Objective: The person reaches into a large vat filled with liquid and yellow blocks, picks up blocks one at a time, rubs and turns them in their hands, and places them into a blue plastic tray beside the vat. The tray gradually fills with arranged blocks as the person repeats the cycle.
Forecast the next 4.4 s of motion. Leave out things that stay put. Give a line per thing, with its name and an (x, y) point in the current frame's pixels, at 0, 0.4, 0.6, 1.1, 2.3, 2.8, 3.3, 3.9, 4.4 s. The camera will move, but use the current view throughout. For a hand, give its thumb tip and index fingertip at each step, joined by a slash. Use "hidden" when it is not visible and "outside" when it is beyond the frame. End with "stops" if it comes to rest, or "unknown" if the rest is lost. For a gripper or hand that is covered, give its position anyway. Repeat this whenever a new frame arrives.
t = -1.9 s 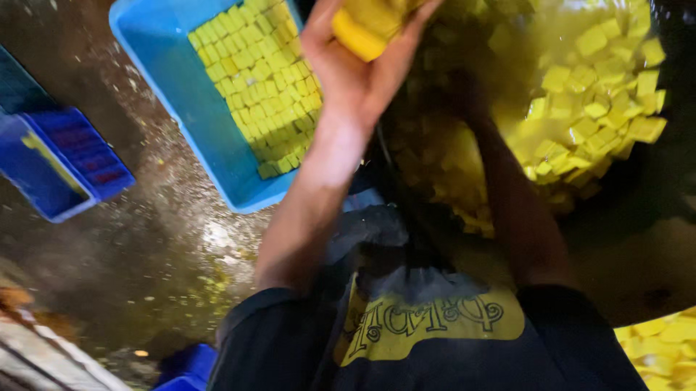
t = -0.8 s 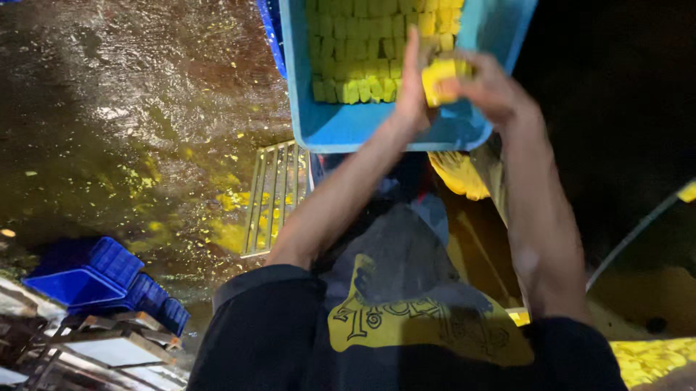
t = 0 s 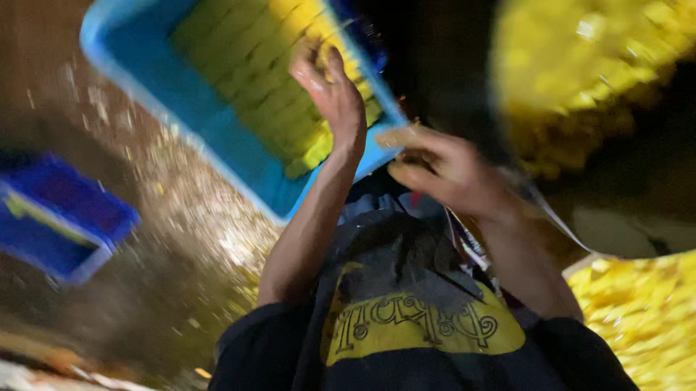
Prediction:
stack of yellow tofu blocks: hidden hidden hidden hidden outside (510, 4) (445, 53) (367, 112) (322, 138)
left hand: (331, 52)/(315, 43) (583, 42)/(584, 26) (528, 57)/(524, 45) outside outside unknown
right hand: (403, 174)/(390, 141) (558, 83)/(558, 73) (505, 88)/(507, 77) outside outside (505, 53)/(506, 37) (473, 84)/(468, 66) (373, 143)/(365, 106) (305, 150)/(307, 136)

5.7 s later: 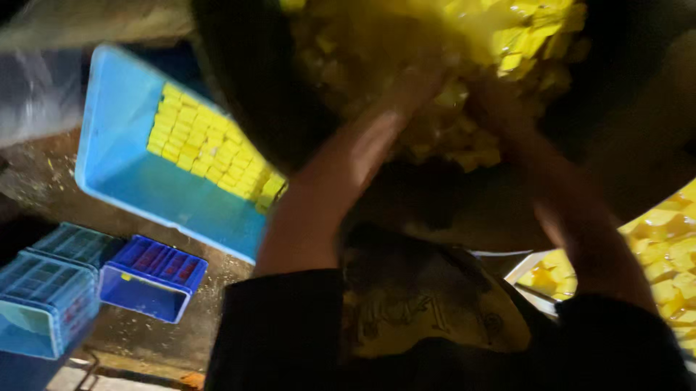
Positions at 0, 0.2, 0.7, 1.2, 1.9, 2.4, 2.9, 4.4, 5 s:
stack of yellow tofu blocks: hidden hidden hidden (438, 9) hidden hidden (223, 94) (299, 131) hidden
left hand: (462, 33)/(471, 14) (439, 69)/(445, 55) outside outside unknown
right hand: (464, 95)/(465, 81) (450, 112)/(452, 97) unknown

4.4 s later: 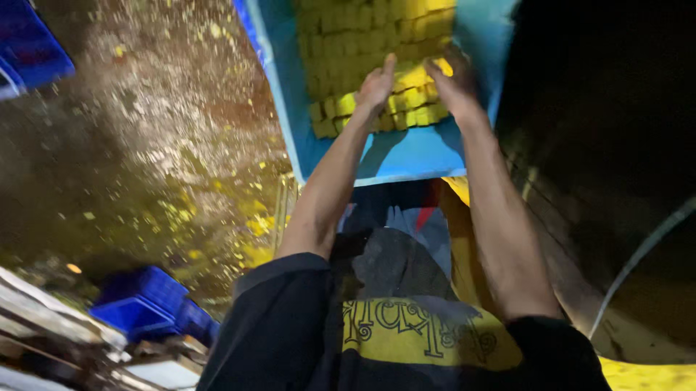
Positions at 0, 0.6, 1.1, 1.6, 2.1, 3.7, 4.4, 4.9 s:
stack of yellow tofu blocks: hidden hidden hidden hidden (600, 120) hidden (472, 126) (341, 73)
left hand: (394, 55)/(383, 69) (642, 174)/(641, 164) (552, 135)/(552, 127) (589, 145)/(591, 134) (618, 109)/(624, 96) unknown
right hand: (409, 75)/(424, 48) (642, 198)/(655, 186) (534, 156)/(539, 149) (620, 105)/(628, 105) (628, 130)/(640, 125) (574, 152)/(579, 140) (478, 175)/(537, 117) (330, 77)/(347, 61)

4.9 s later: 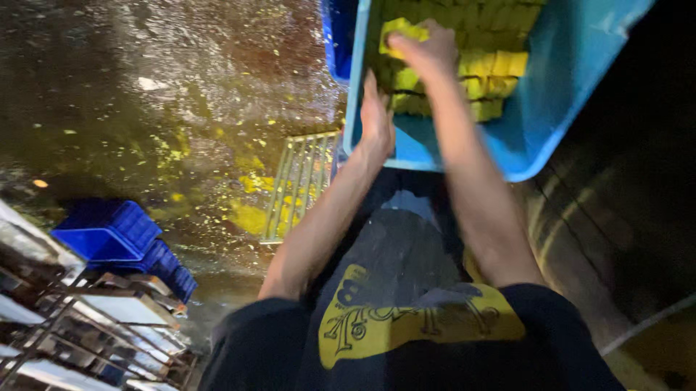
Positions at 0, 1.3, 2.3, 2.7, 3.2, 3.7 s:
stack of yellow tofu blocks: hidden hidden hidden (631, 149) (686, 175) (671, 140)
left hand: (371, 77)/(378, 74) (562, 173)/(575, 166) (585, 157)/(585, 149) (657, 127)/(661, 126) (674, 145)/(684, 144) outside
right hand: (392, 40)/(413, 26) (595, 184)/(609, 179) unknown

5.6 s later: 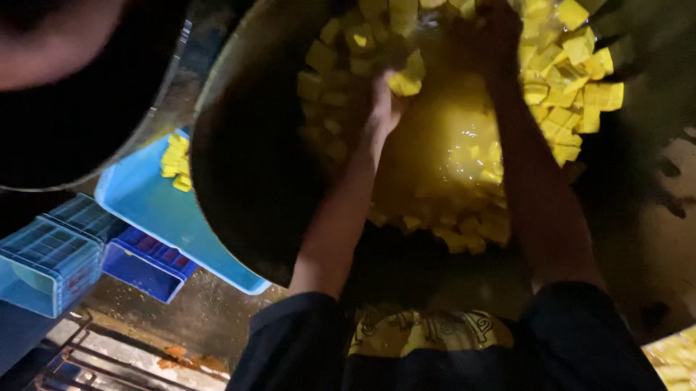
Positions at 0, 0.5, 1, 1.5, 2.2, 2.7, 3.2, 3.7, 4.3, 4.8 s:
stack of yellow tofu blocks: (406, 76) (452, 81) hidden hidden (237, 219) (281, 180) (299, 171) hidden hidden hidden
left hand: (401, 58)/(414, 56) (433, 55)/(445, 39) unknown
right hand: (440, 19)/(466, 9) (437, 82)/(447, 62) unknown

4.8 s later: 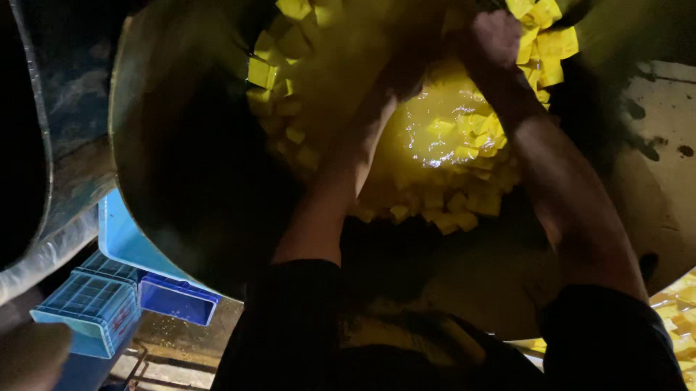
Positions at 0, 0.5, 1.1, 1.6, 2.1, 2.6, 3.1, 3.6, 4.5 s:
stack of yellow tofu blocks: hidden (413, 67) hidden hidden (166, 254) (237, 250) (234, 223) (260, 226) hidden
left hand: (449, 51)/(451, 26) (396, 44)/(411, 35) unknown
right hand: (445, 36)/(456, 23) (438, 84)/(435, 55) (416, 119)/(425, 92) (389, 146)/(396, 131) (332, 215)/(322, 184) (223, 298)/(202, 276) (224, 228)/(232, 214) (234, 221)/(236, 199) (439, 146)/(443, 129)

